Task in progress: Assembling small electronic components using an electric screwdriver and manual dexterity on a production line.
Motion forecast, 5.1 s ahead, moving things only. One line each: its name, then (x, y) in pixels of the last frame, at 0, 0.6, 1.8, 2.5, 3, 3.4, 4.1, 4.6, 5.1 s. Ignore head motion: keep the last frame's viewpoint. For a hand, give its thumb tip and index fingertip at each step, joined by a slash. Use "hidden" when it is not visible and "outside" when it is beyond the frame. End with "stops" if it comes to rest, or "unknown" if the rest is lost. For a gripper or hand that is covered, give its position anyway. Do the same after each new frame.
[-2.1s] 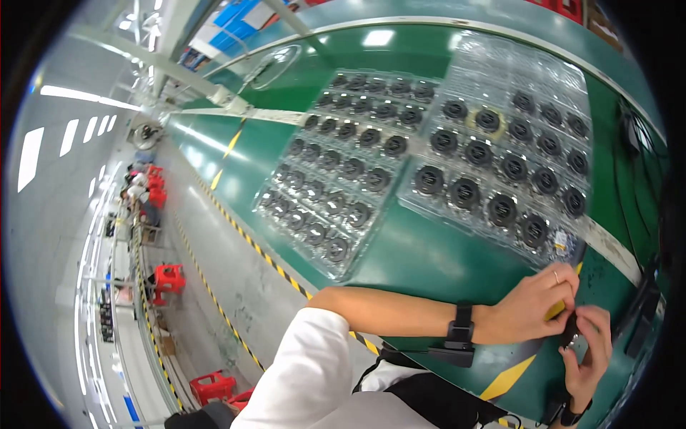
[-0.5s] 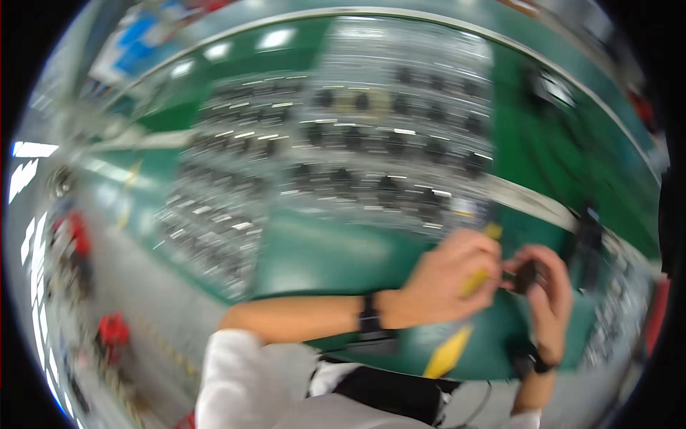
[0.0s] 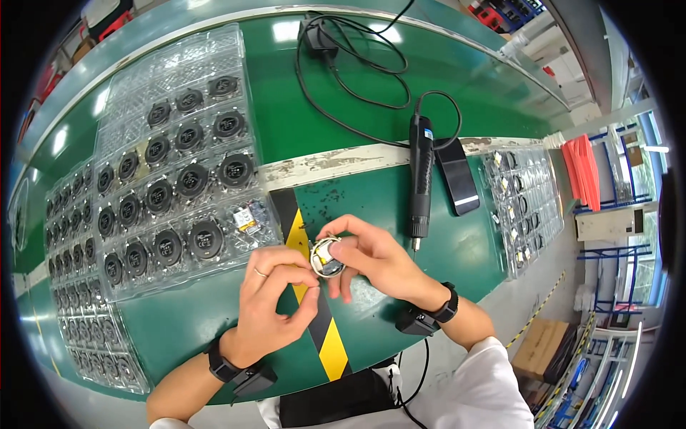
black watch back with circuit board and battery: (327, 257) (332, 265) (454, 270) (340, 292) (327, 301) (322, 301) (328, 293) (329, 289) (338, 283)
silver metal watch case ring: (327, 257) (337, 266) (460, 278) (336, 299) (332, 299) (334, 295) (326, 290) (328, 286) (331, 282)
left hand: (312, 288)/(310, 284) (317, 287)/(308, 261) (311, 295)/(316, 290) (343, 309)/(350, 271) (334, 304)/(341, 274) (330, 307)/(330, 273) (330, 307)/(321, 269) (328, 303)/(314, 265) (326, 298)/(320, 257)
right hand: (333, 246)/(318, 239) (328, 271)/(316, 254) (457, 281)/(466, 279) (338, 288)/(332, 287) (335, 300)/(332, 292) (331, 302)/(338, 294) (325, 305)/(356, 296) (328, 295)/(366, 289) (342, 284)/(375, 290)

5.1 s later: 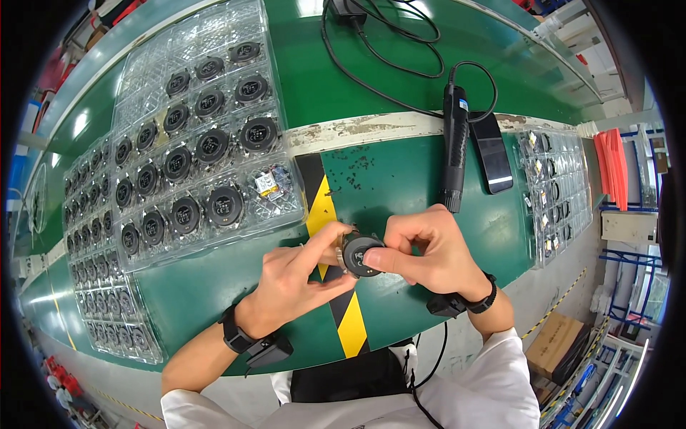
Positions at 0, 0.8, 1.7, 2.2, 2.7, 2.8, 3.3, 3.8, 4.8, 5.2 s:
black watch back with circuit board and battery: (363, 255) (364, 249) (267, 191) stops
silver metal watch case ring: (356, 254) (334, 253) (171, 147) (133, 118) (150, 98) stops
left hand: (350, 271)/(346, 227) (357, 267)/(348, 215) (243, 187)/(253, 168) (135, 128)/(124, 110) (193, 167)/(175, 120) (215, 180)/(201, 125) (245, 228)/(228, 163) (234, 180)/(227, 139) (277, 152)/(261, 112) (286, 145)/(271, 125)
right hand: (367, 257)/(402, 265) (373, 252)/(402, 252) (357, 249)/(370, 249) (356, 250)/(370, 250) (359, 249)/(369, 248) (360, 249)/(370, 248) (357, 252)/(367, 249) (357, 253)/(366, 250) (365, 249)/(370, 247) (437, 398)/(409, 388)

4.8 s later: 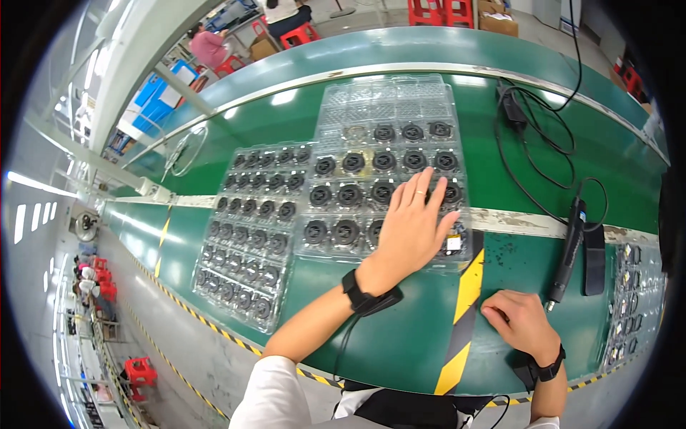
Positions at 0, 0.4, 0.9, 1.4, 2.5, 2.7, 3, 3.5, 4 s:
round smartwatch body with black back: (451, 194) (449, 204) (447, 201) (444, 203) (455, 390) (454, 389) (451, 405) (450, 405) (445, 399)
left hand: (452, 219)/(449, 185) (457, 216)/(452, 197) (460, 213)/(453, 196) (452, 208)/(453, 192) (445, 398)/(462, 395) (447, 397)/(464, 393) (437, 411)/(450, 409) (441, 410)/(454, 407) (439, 404)/(456, 400)
right hand: (486, 311)/(490, 311) (501, 421)/(479, 417) (485, 400)/(476, 382) unknown

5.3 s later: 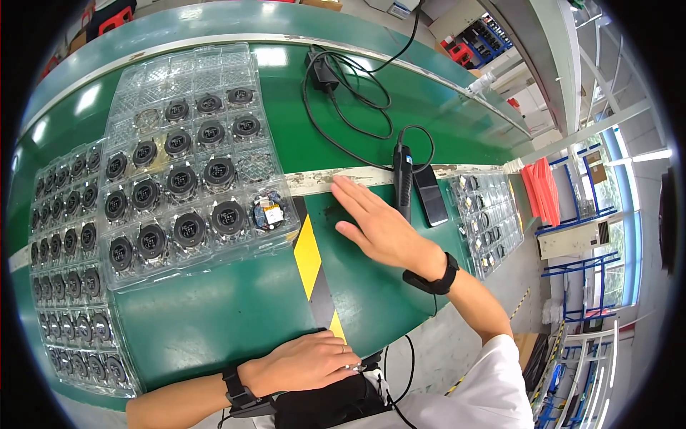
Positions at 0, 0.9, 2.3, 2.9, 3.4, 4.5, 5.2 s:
round smartwatch body with black back: (353, 367) (355, 365) (354, 380) (343, 341) (325, 286) (332, 295) (335, 295)
black corded electric screwdriver: (403, 184) (403, 184) (403, 184) (403, 184) (404, 191) (425, 273) (421, 293)
left hand: (355, 373)/(352, 364) (356, 373)/(356, 363) (351, 385)/(339, 381) (346, 354)/(358, 342) (320, 305)/(341, 269) (329, 314)/(337, 295) (330, 314)/(337, 296)
right hand: (338, 235)/(333, 192) (360, 206)/(354, 196) (351, 329)/(314, 289) (347, 255)/(341, 200) (398, 181)/(407, 169) (403, 294)/(442, 240) (399, 311)/(429, 278)

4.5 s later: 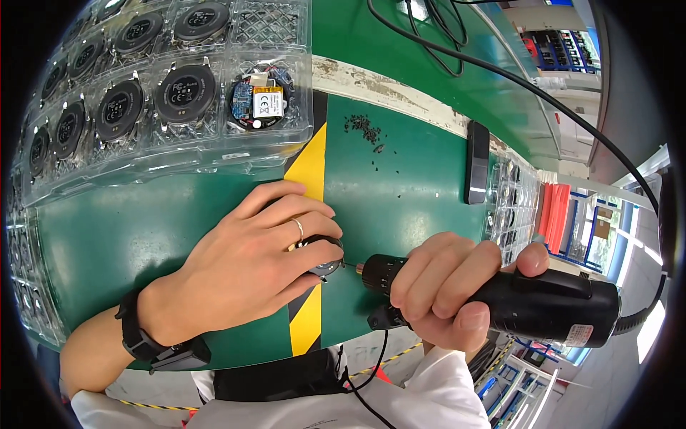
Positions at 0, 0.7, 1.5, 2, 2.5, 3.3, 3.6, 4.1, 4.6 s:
round smartwatch body with black back: (323, 255) (327, 257) (325, 246) (322, 249) (319, 249) (308, 241) (313, 239) (310, 237) (336, 245)
black corded electric screwdriver: (493, 297) (482, 330) (487, 239) (487, 251) (487, 249) (486, 259) (493, 252) (476, 233) (489, 246)
left hand: (309, 280)/(331, 259) (311, 280)/(330, 260) (324, 277)/(340, 258) (322, 277)/(340, 251) (317, 269)/(344, 243) (309, 265)/(342, 227) (310, 260)/(340, 226) (311, 258)/(332, 241) (327, 267)/(346, 248)
right hand: (449, 317)/(537, 259) (441, 351)/(510, 320) (517, 274)/(501, 179) (526, 295)/(487, 196) (531, 287)/(488, 202) (489, 304)/(443, 188) (478, 295)/(450, 166) (494, 272)/(431, 175) (454, 254)/(465, 176)

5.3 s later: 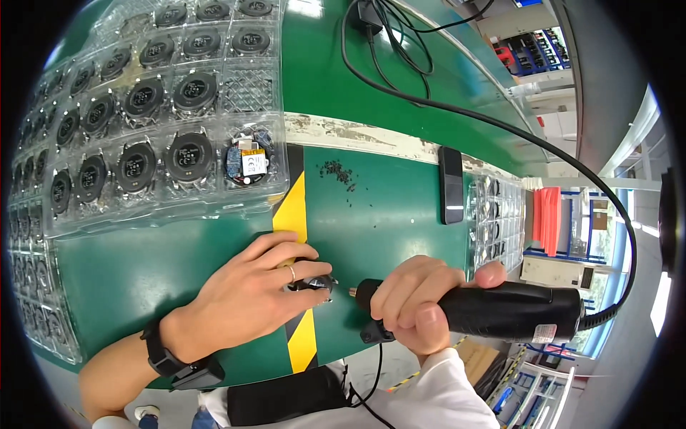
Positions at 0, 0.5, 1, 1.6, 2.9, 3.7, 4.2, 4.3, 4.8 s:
round smartwatch body with black back: (314, 282) (316, 284) (317, 282) (316, 282) (319, 279) (321, 281) (322, 280) (322, 279) (327, 258)
black corded electric screwdriver: (472, 308) (459, 305) (451, 308) (448, 309) (431, 330) (418, 349) (417, 349) (420, 350) (436, 285)
left hand: (309, 304)/(324, 295) (310, 305)/(325, 296) (309, 305)/(326, 297) (309, 306)/(327, 296) (308, 306)/(320, 297) (310, 307)/(317, 300) (312, 307)/(316, 301) (311, 307)/(313, 300) (336, 296)/(329, 287)
right hand: (427, 322)/(488, 264) (414, 313)/(475, 268) (411, 323)/(478, 270) (404, 325)/(459, 283) (389, 344)/(453, 309) (364, 360)/(434, 339) (379, 361)/(438, 336) (387, 363)/(443, 336) (462, 273)/(451, 260)

